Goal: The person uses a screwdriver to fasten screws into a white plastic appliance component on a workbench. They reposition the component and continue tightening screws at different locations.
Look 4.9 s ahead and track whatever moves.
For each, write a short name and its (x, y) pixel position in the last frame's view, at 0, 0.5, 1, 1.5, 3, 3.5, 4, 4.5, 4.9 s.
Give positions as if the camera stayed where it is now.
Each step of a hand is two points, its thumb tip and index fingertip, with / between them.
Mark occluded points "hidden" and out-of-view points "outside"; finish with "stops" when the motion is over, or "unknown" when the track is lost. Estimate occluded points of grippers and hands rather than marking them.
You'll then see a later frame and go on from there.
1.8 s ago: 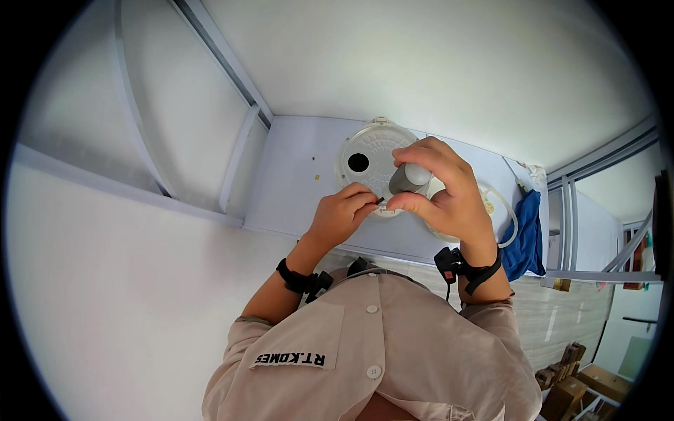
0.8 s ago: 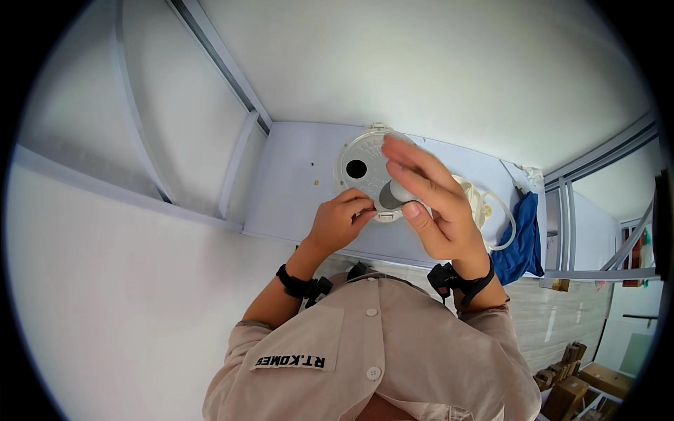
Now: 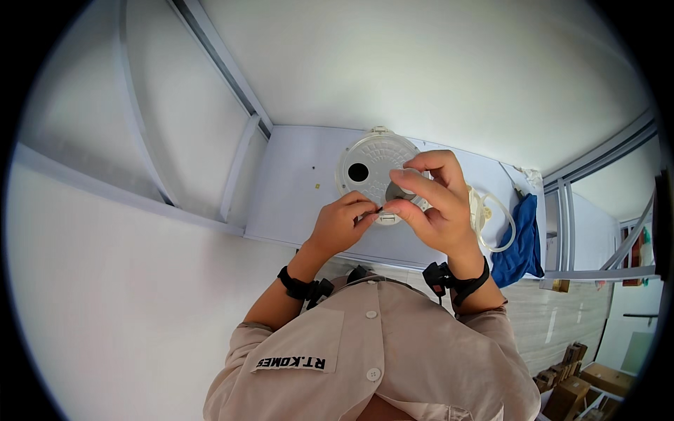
gray electric screwdriver: (399, 191) (404, 188) (405, 195) (402, 187) (395, 197) (390, 195) (394, 190) (391, 184) (383, 186)
right hand: (394, 198)/(391, 170) (386, 207)/(397, 162) (389, 207)/(398, 166) (392, 201)/(394, 167) (378, 224)/(384, 178) (379, 212)/(383, 174) (377, 212)/(397, 171) (373, 202)/(390, 161) (371, 210)/(375, 161)

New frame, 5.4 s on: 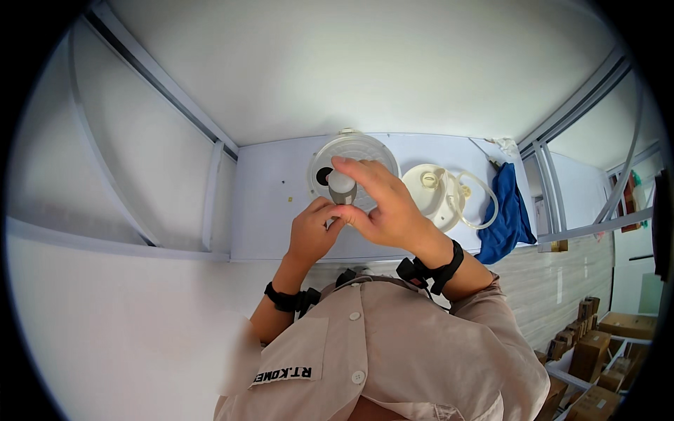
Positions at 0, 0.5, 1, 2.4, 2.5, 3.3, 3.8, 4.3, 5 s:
gray electric screwdriver: (341, 188) (338, 194) (326, 192) (495, 239) (494, 240) (496, 225) (512, 200) (497, 200) (480, 204)
curved white plastic handle: (438, 197) (438, 197) (438, 197) (446, 201) (447, 201) (447, 192) (444, 189) (452, 193) (452, 198)
left hand: (344, 217)/(341, 211) (343, 217)/(340, 210) (345, 218)/(344, 211) (424, 230)/(423, 218) (424, 228)/(423, 216) (424, 218)/(420, 206) (418, 219)/(413, 205) (417, 226)/(415, 211) (417, 232)/(415, 218)
right hand: (331, 211)/(330, 162) (331, 218)/(326, 164) (326, 211)/(315, 158) (474, 232)/(478, 225) (473, 234)/(477, 227) (487, 213)/(488, 211) (519, 193)/(528, 191) (500, 193)/(511, 191) (474, 193)/(484, 186)

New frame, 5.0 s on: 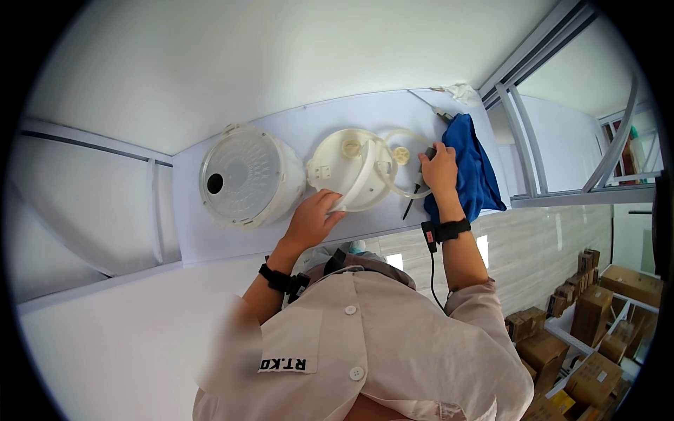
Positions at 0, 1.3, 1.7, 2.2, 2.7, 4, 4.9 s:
round white plastic lid: (352, 168) (352, 168) (352, 168) (352, 168) (352, 168) (369, 142) (377, 152)
curved white plastic handle: (363, 175) (343, 174) (336, 173) (335, 173) (334, 173) (336, 182) (288, 178)
large translucent sealing ring: (409, 162) (409, 162) (409, 162) (409, 162) (409, 162) (419, 152) (405, 161)
left hand: (342, 214)/(339, 198) (329, 215)/(324, 198) (326, 215)/(321, 198) (325, 216)/(319, 199) (324, 217)/(318, 199) (324, 225)/(319, 209) (297, 218)/(287, 201)
right hand: (422, 155)/(435, 144) (373, 193)/(377, 192) (395, 174)/(395, 172) (403, 178)/(405, 178) (401, 175)/(406, 178) (403, 170)/(398, 172) (406, 177)/(398, 181)

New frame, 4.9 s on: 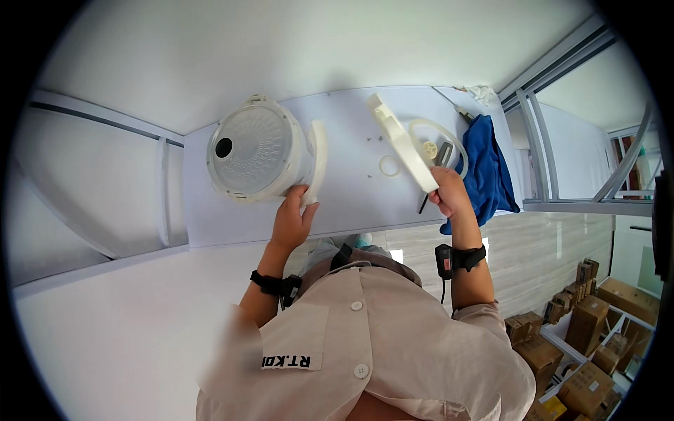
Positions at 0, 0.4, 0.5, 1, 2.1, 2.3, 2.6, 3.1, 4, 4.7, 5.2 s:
round white plastic lid: (403, 144) (396, 161) (397, 163) (395, 174) (401, 204) (395, 214) (395, 207) (381, 201) (381, 178) (374, 183) (373, 180)
curved white plastic handle: (319, 161) (366, 150) (372, 151) (353, 152) (389, 158) (403, 168) (423, 193) (411, 220) (377, 220) (367, 217) (366, 214)
left hand: (317, 205)/(307, 187) (346, 207)/(342, 184) (355, 211)/(353, 188) (362, 212)/(364, 186) (382, 215)/(380, 189) (384, 224)/(382, 198) (377, 212)/(384, 188) (359, 186)/(362, 146) (339, 180)/(346, 161) (340, 179)/(348, 163) (342, 203)/(350, 172)
right hand: (428, 172)/(420, 176) (399, 186)/(387, 200) (396, 189)/(382, 208) (390, 195)/(372, 224) (431, 193)/(424, 166) (417, 201)/(392, 184) (421, 198)/(396, 190) (398, 237)/(404, 205) (356, 232)/(364, 207) (348, 232)/(358, 204) (345, 230)/(364, 204)

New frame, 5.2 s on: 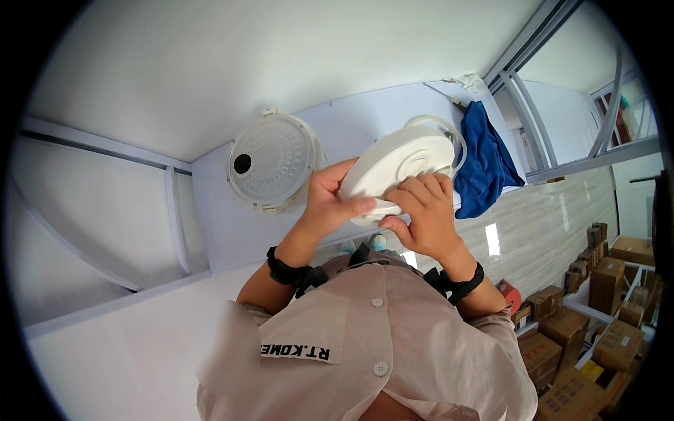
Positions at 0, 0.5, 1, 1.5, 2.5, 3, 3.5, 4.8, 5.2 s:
round white plastic lid: (397, 171) (395, 169) (392, 172) (393, 179) (383, 184) (387, 187) (397, 188) (373, 189) (367, 200)
left hand: (371, 198)/(371, 169) (361, 218)/(363, 173) (334, 207)/(334, 153) (365, 217)/(339, 153) (359, 220)/(339, 165) (363, 222)/(334, 169) (371, 221)/(350, 166) (345, 212)/(342, 180) (337, 222)/(336, 190)
right hand: (377, 224)/(389, 197) (407, 204)/(434, 172) (449, 196)/(456, 154) (437, 215)/(452, 172) (415, 201)/(426, 180) (417, 222)/(438, 183) (423, 225)/(444, 190) (394, 234)/(389, 223) (410, 215)/(413, 213)

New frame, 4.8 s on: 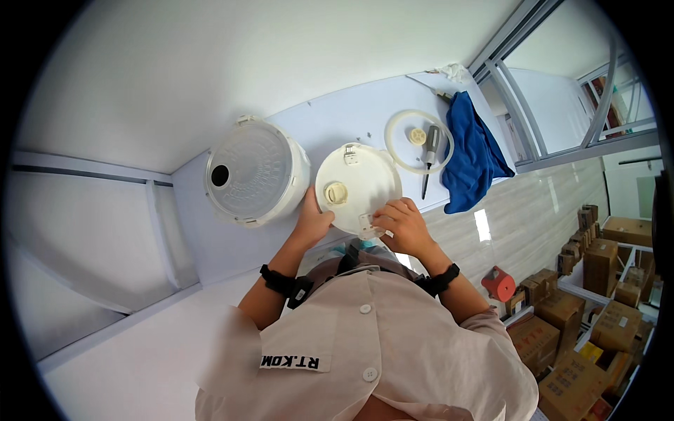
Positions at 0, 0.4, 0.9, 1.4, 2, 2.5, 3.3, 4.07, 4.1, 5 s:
round white plastic lid: (358, 189) (353, 200) (344, 219) (342, 222) (345, 221) (350, 218) (359, 175) stops
left hand: (331, 215)/(326, 181) (324, 226)/(321, 193) (311, 241)/(307, 210) (313, 245)/(309, 219) (317, 245)/(311, 220) (323, 242)/(317, 218) (336, 201)/(319, 176) (368, 204)/(367, 198) stops
right hand: (383, 234)/(377, 224) (398, 214)/(401, 213) (422, 181)/(425, 175) (418, 162)/(417, 157) (375, 177)/(370, 172) (377, 168)/(373, 167) (386, 196)/(383, 193) (379, 202)/(376, 199) stops

